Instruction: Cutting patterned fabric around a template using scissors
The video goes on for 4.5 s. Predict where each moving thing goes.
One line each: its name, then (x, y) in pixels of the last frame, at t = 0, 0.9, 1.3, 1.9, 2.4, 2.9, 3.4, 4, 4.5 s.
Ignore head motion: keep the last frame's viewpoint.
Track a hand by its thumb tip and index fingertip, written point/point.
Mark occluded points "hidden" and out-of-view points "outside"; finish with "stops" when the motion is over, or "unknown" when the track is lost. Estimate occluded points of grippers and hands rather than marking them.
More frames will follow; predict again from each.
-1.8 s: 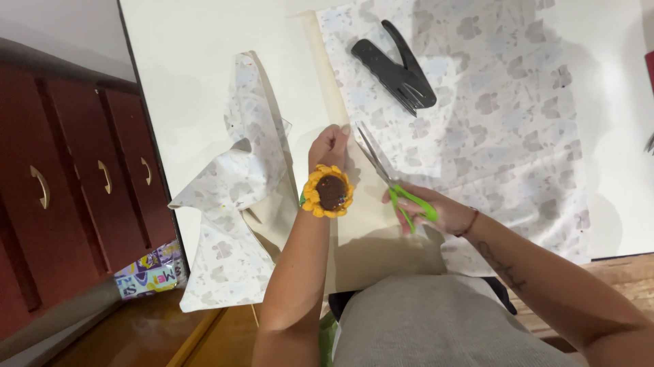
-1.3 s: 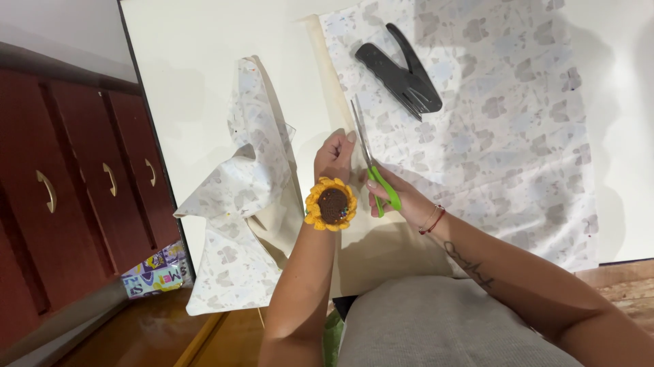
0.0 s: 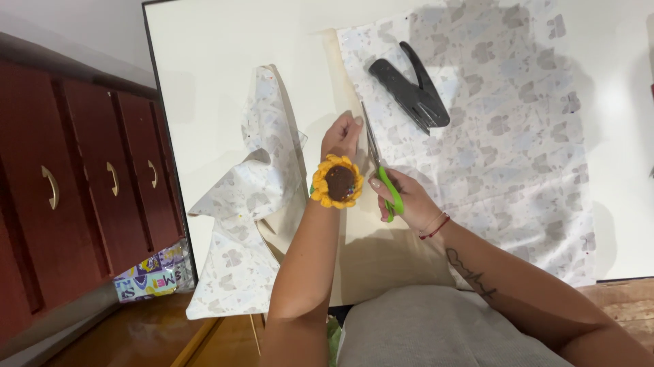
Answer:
green-handled scissors: (379, 168) (374, 143) (371, 129) (368, 114) (368, 110) (361, 87) (358, 80) (352, 68) (604, 166)
plain beige fabric piece: (376, 245) (376, 238) (376, 235) (375, 233) (375, 233) (378, 226) (380, 226) (382, 224) (379, 251)
left hand: (361, 118)/(356, 134) (361, 118)/(356, 135) (350, 97)/(350, 103) (348, 95)/(348, 113) (341, 63)/(340, 78) (339, 62)/(338, 86) (340, 64)/(342, 85) (338, 61)/(341, 83) (357, 193)/(364, 183)
right hand: (371, 180)/(370, 185) (365, 158)/(366, 163) (361, 143)/(362, 150) (356, 129)/(360, 138) (356, 128)/(357, 133) (350, 102)/(351, 114) (346, 98)/(348, 106) (341, 87)/(342, 89) (585, 195)/(606, 174)

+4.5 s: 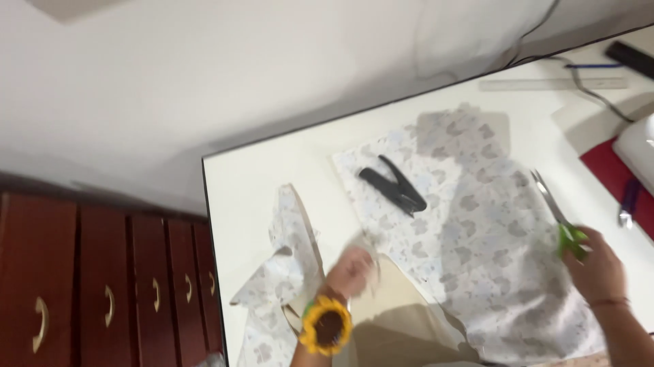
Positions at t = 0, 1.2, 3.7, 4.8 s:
green-handled scissors: (561, 219) (591, 230) stops
plain beige fabric piece: (393, 321) outside hidden hidden
left hand: (364, 269)/(370, 260) (552, 342)/(556, 304) outside outside
right hand: (564, 247)/(574, 227) outside (579, 269)/(582, 248) (593, 278)/(588, 253)

